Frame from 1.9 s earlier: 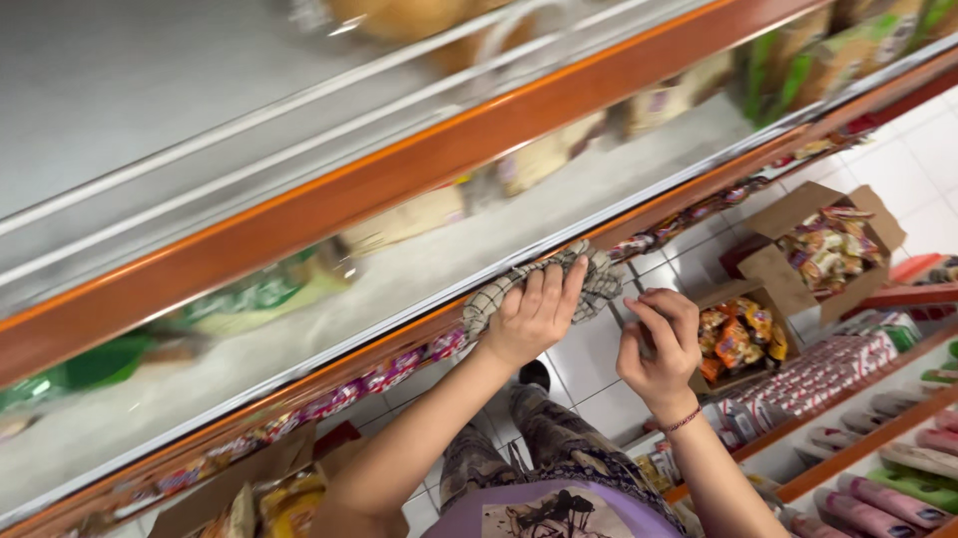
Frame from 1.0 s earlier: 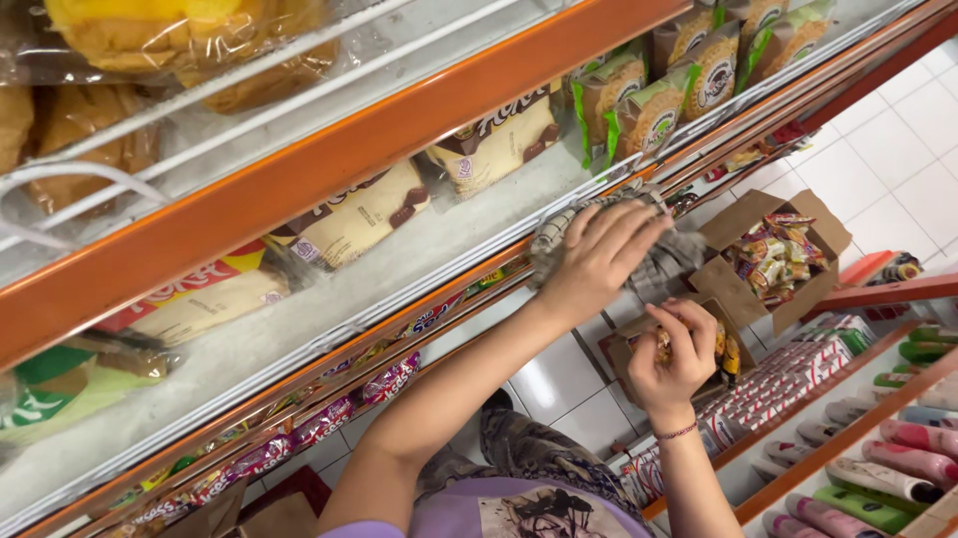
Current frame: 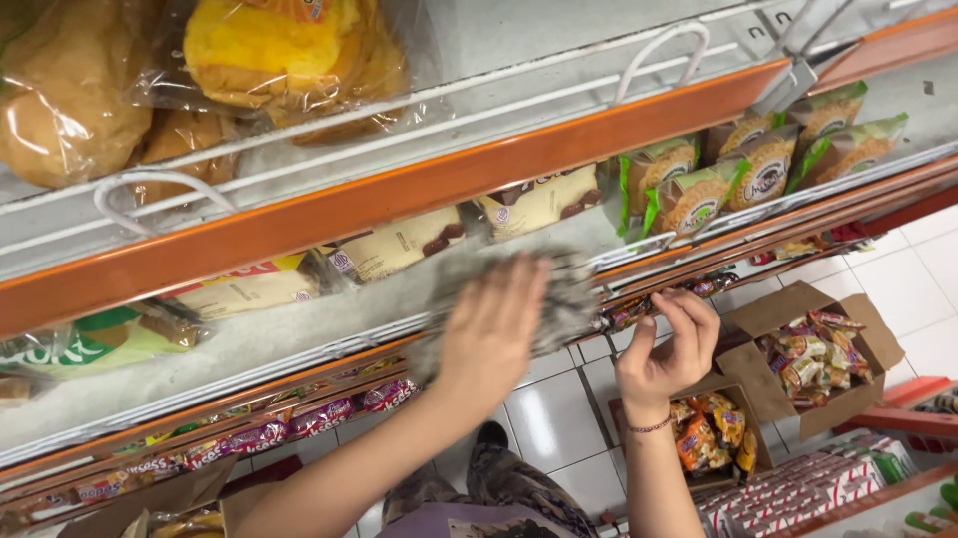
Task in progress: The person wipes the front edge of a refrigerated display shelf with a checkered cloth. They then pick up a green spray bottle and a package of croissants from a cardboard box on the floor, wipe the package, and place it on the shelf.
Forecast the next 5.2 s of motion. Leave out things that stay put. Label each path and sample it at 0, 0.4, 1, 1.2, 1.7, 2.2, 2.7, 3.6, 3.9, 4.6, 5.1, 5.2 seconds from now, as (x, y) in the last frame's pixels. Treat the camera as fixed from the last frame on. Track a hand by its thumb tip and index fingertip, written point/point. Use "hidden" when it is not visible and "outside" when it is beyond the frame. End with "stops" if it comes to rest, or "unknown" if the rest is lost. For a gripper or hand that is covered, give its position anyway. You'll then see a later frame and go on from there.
checkered cloth: (516, 306) (540, 294) (458, 314) (396, 313) (339, 316) (114, 364) outside outside outside (51, 478) outside outside
olive-green cloth: hidden hidden hidden outside outside outside outside outside outside (86, 537) outside outside
left hand: (515, 318)/(537, 254) (525, 329)/(510, 291) (473, 341)/(505, 301) (428, 337)/(455, 295) (396, 335)/(411, 293) (200, 368)/(202, 344) outside outside outside outside outside outside
right hand: (650, 316)/(656, 297) (637, 309)/(635, 290) (623, 306)/(629, 284) (558, 324)/(581, 272) (435, 367)/(451, 298) (216, 423)/(190, 361) (58, 485)/(6, 429) outside outside (97, 464)/(69, 409) (33, 463)/(45, 489) outside

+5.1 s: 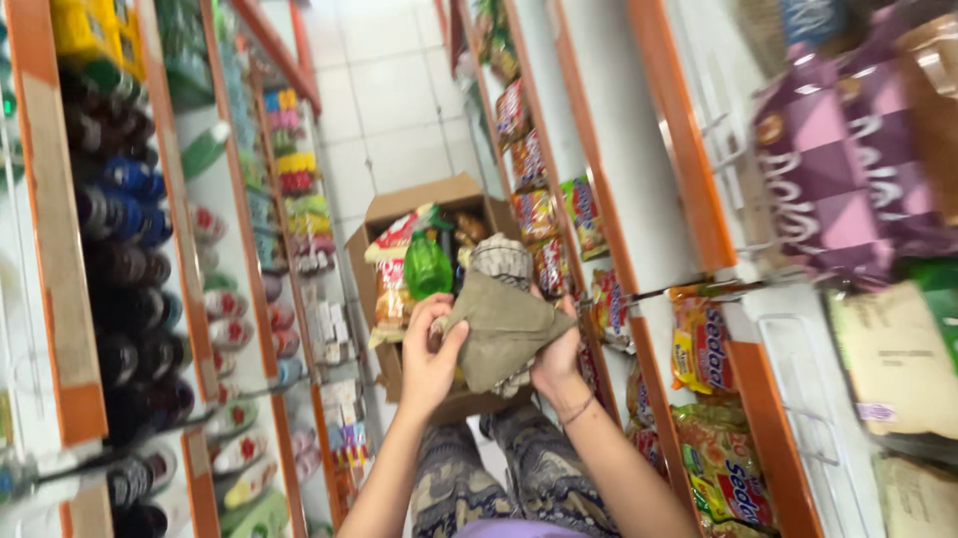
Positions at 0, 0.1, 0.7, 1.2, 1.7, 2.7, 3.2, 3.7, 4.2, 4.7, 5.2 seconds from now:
checkered cloth: (503, 262) (496, 252) (529, 200) (638, 233) (626, 193) stops
olive-green cloth: (501, 332) (495, 326) (475, 254) (617, 186) (610, 155) stops
green spray bottle: (428, 263) (428, 263) (428, 263) (428, 263) (428, 263) (435, 260) (439, 263) (450, 190) (550, 12) (466, 123) (341, 166)
left hand: (465, 325)/(454, 313) (461, 323)/(450, 310) (473, 285)/(465, 224) (601, 189)/(600, 159) (579, 149)/(562, 118) (448, 247)/(418, 239) (440, 268)/(429, 242) (430, 188)/(424, 190) (483, 9)/(478, 49) (447, 105)/(424, 71) (361, 88)/(351, 101)
right hand: (565, 299)/(524, 283) (555, 302)/(524, 277) (507, 268)/(539, 247) (610, 229)/(611, 228) (594, 226)/(578, 232) (488, 273)/(511, 248) (430, 288)/(435, 250) (461, 244)/(474, 193) (507, 202)/(547, 158) (445, 182)/(510, 101) (329, 218)/(376, 124)

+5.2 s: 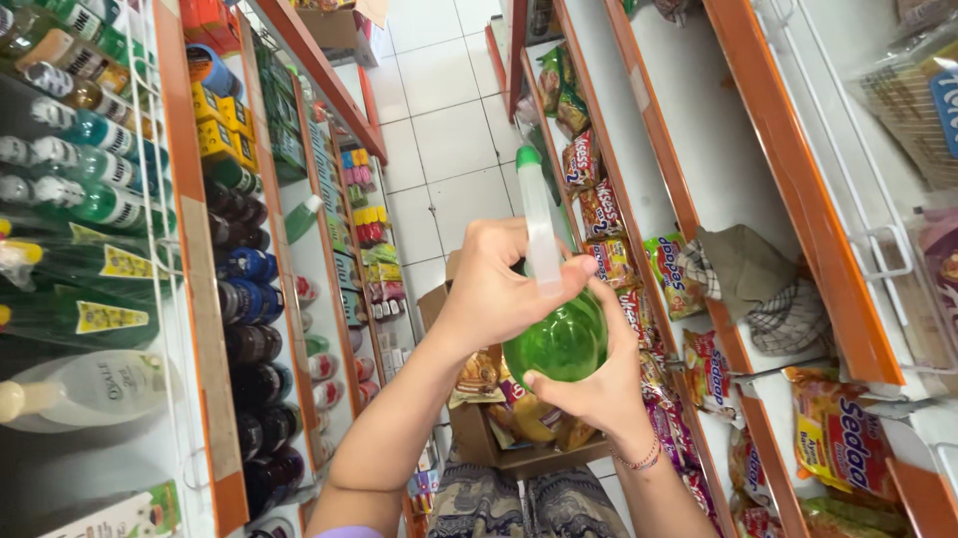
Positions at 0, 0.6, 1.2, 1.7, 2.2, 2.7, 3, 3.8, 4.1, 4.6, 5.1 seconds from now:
green spray bottle: (555, 332) (487, 277) (525, 265) (631, 175) (725, 179) (735, 174) (735, 165) (758, 172) stops
brown and cream Deli croissant package: (479, 374) (479, 374) (479, 374) (479, 374) (479, 374) (479, 374) (479, 374) (479, 374) (494, 325) (505, 336) (531, 339)
left hand: (584, 263)/(563, 268) (524, 229)/(517, 238) (573, 241)/(558, 229) (599, 160)/(591, 152) (675, 174)/(668, 157) (694, 172)/(681, 171) (679, 154)/(678, 165) (508, 287)/(502, 284) (507, 356)/(496, 333) (521, 347)/(492, 328) (531, 318)/(520, 291)
right hand: (530, 371)/(566, 273) (474, 312)/(533, 237) (511, 301)/(561, 211) (634, 281)/(700, 246) (639, 318)/(675, 297) (637, 323)/(665, 302) (637, 324)/(662, 302) (619, 319)/(629, 300) (605, 326)/(612, 308) (561, 335)/(566, 319) (523, 364)/(531, 333)

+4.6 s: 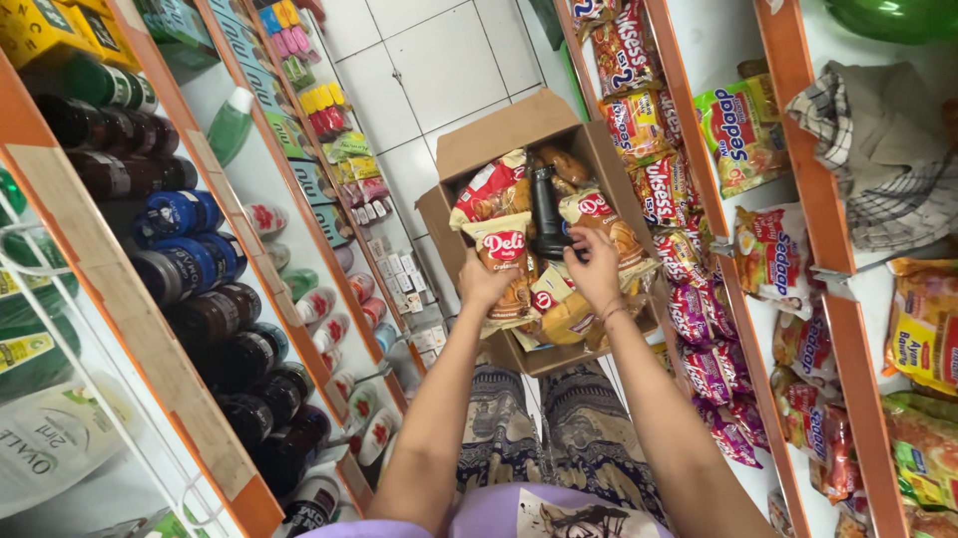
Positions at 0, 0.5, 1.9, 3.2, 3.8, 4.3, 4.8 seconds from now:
olive-green cloth: (883, 127) (883, 127) (883, 127) (852, 338) (854, 382) (619, 376) (799, 394)
brown and cream Deli croissant package: (504, 266) (544, 281) (755, 413) outside (935, 537) outside outside
left hand: (522, 268)/(485, 248) (536, 246)/(517, 210) (811, 250)/(838, 215) (794, 423)/(821, 238) (770, 420)/(825, 303) (575, 421)/(624, 405) (662, 381)/(740, 318)
right hand: (566, 250)/(571, 230) (528, 297)/(534, 258) (628, 357)/(693, 338) (739, 411)/(780, 354) (737, 361)/(708, 329) (945, 412)/(901, 329) (718, 341)/(722, 337)

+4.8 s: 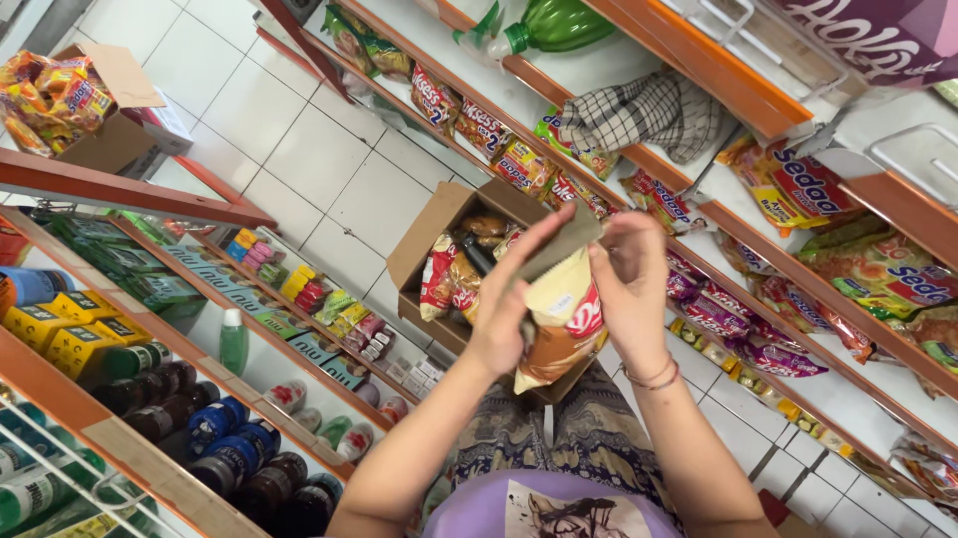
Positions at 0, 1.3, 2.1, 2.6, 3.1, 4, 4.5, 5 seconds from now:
checkered cloth: (644, 117) (644, 117) (729, 155) (641, 223) (489, 312) (459, 213) (455, 270) (462, 283)
olive-green cloth: (561, 242) (542, 286) hidden hidden hidden hidden (546, 306) (546, 306)
brown and cream Deli croissant package: (563, 318) (667, 268) (672, 283) (610, 299) (597, 249) (567, 313) (630, 269) (621, 279)
black barcode scanner: (477, 256) (477, 256) (477, 256) (477, 256) (477, 256) (477, 256) (477, 256) (506, 264)
left hand: (518, 288)/(555, 225) (562, 324)/(562, 284) (623, 216)/(606, 195) (597, 297)/(632, 257) (485, 334)/(462, 294) (468, 236)/(451, 211) (483, 284)/(466, 257) (506, 283)/(514, 267)
right hand: (600, 247)/(604, 242) (762, 226)/(710, 202) (720, 250)/(707, 230) (646, 246)/(610, 226) (702, 197)/(625, 175) (578, 275)/(522, 296) (654, 255)/(593, 262) (648, 274)/(621, 270)

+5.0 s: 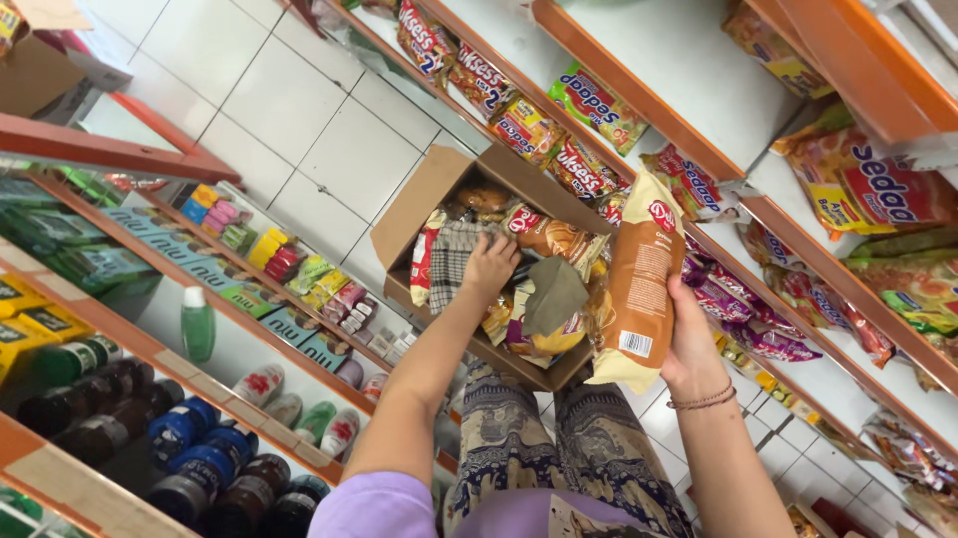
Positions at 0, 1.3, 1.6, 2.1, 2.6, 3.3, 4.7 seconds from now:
brown and cream Deli croissant package: (641, 281) (911, 353) outside outside outside outside outside
left hand: (504, 268)/(513, 250) (656, 448)/(685, 354) (745, 500)/(779, 402) (861, 523)/(885, 465) outside outside outside
right hand: (673, 278)/(640, 269) (883, 394)/(915, 348) outside outside outside outside outside

